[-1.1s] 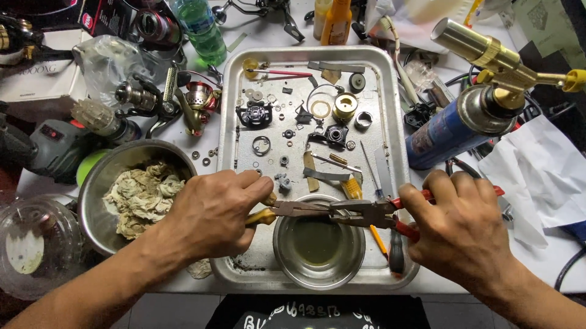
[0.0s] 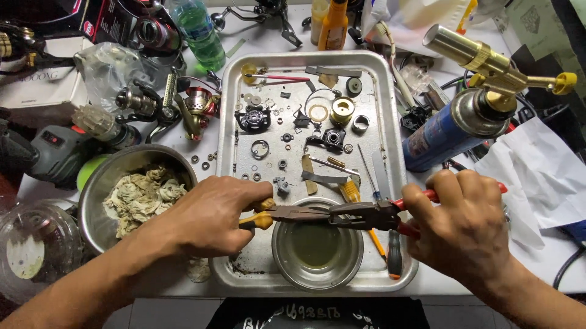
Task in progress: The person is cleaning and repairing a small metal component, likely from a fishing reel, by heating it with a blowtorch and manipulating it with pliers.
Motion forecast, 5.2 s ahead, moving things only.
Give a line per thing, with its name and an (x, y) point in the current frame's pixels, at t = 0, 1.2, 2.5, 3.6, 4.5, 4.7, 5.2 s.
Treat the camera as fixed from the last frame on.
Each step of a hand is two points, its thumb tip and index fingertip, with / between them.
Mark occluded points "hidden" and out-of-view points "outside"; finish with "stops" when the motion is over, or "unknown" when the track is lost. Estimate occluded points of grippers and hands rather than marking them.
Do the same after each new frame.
yellow-handled needle-nose pliers: (277, 213) (276, 211) (277, 209) (276, 210) (277, 208) (289, 226) (278, 199)
red-handled combination pliers: (377, 216) (375, 216) (376, 216) (377, 217) (374, 216) (366, 238) (380, 216)
small metal reel component: (329, 215) (327, 213) (330, 212) (329, 212) (328, 211) (327, 207) (326, 198)
left hand: (242, 230)/(251, 215) (233, 227)/(249, 208) (250, 202)/(251, 198) (233, 222)/(250, 204) (251, 196)/(252, 195) (250, 236)/(274, 221) (237, 211)/(248, 198)
right hand: (420, 215)/(415, 192) (408, 223)/(407, 194) (406, 233)/(405, 204) (407, 226)/(407, 198) (410, 237)/(403, 203) (375, 223)/(402, 216) (426, 204)/(429, 207)

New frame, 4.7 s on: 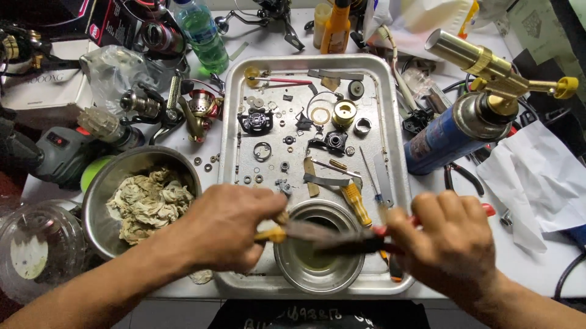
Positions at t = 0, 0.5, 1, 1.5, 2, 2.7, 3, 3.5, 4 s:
yellow-handled needle-nose pliers: (290, 228) (279, 202) (277, 212) (276, 213) (277, 214) (275, 219) stops
red-handled combination pliers: (366, 241) (381, 219) (376, 216) (371, 215) (372, 217) (368, 217) (367, 217) (369, 219) (368, 224)
small metal reel component: (328, 210) (327, 201) (329, 214) (326, 215) (327, 216) (324, 218) (324, 218) (326, 221) (323, 226)
left hand: (251, 239)/(275, 223) (239, 214)/(250, 201) (236, 225)/(249, 208) (236, 226)/(248, 206) (237, 229)/(250, 207) (235, 239)/(245, 226) (234, 238)/(248, 215) (239, 235)/(247, 221) (243, 235)/(251, 222)
right hand: (376, 226)/(402, 220) (427, 207)/(430, 210) (429, 218)/(414, 191) (430, 212)/(409, 188) (416, 219)/(412, 194) (400, 202)/(405, 193) (403, 217)/(404, 198) (408, 223)/(405, 205) (396, 216)/(411, 209)

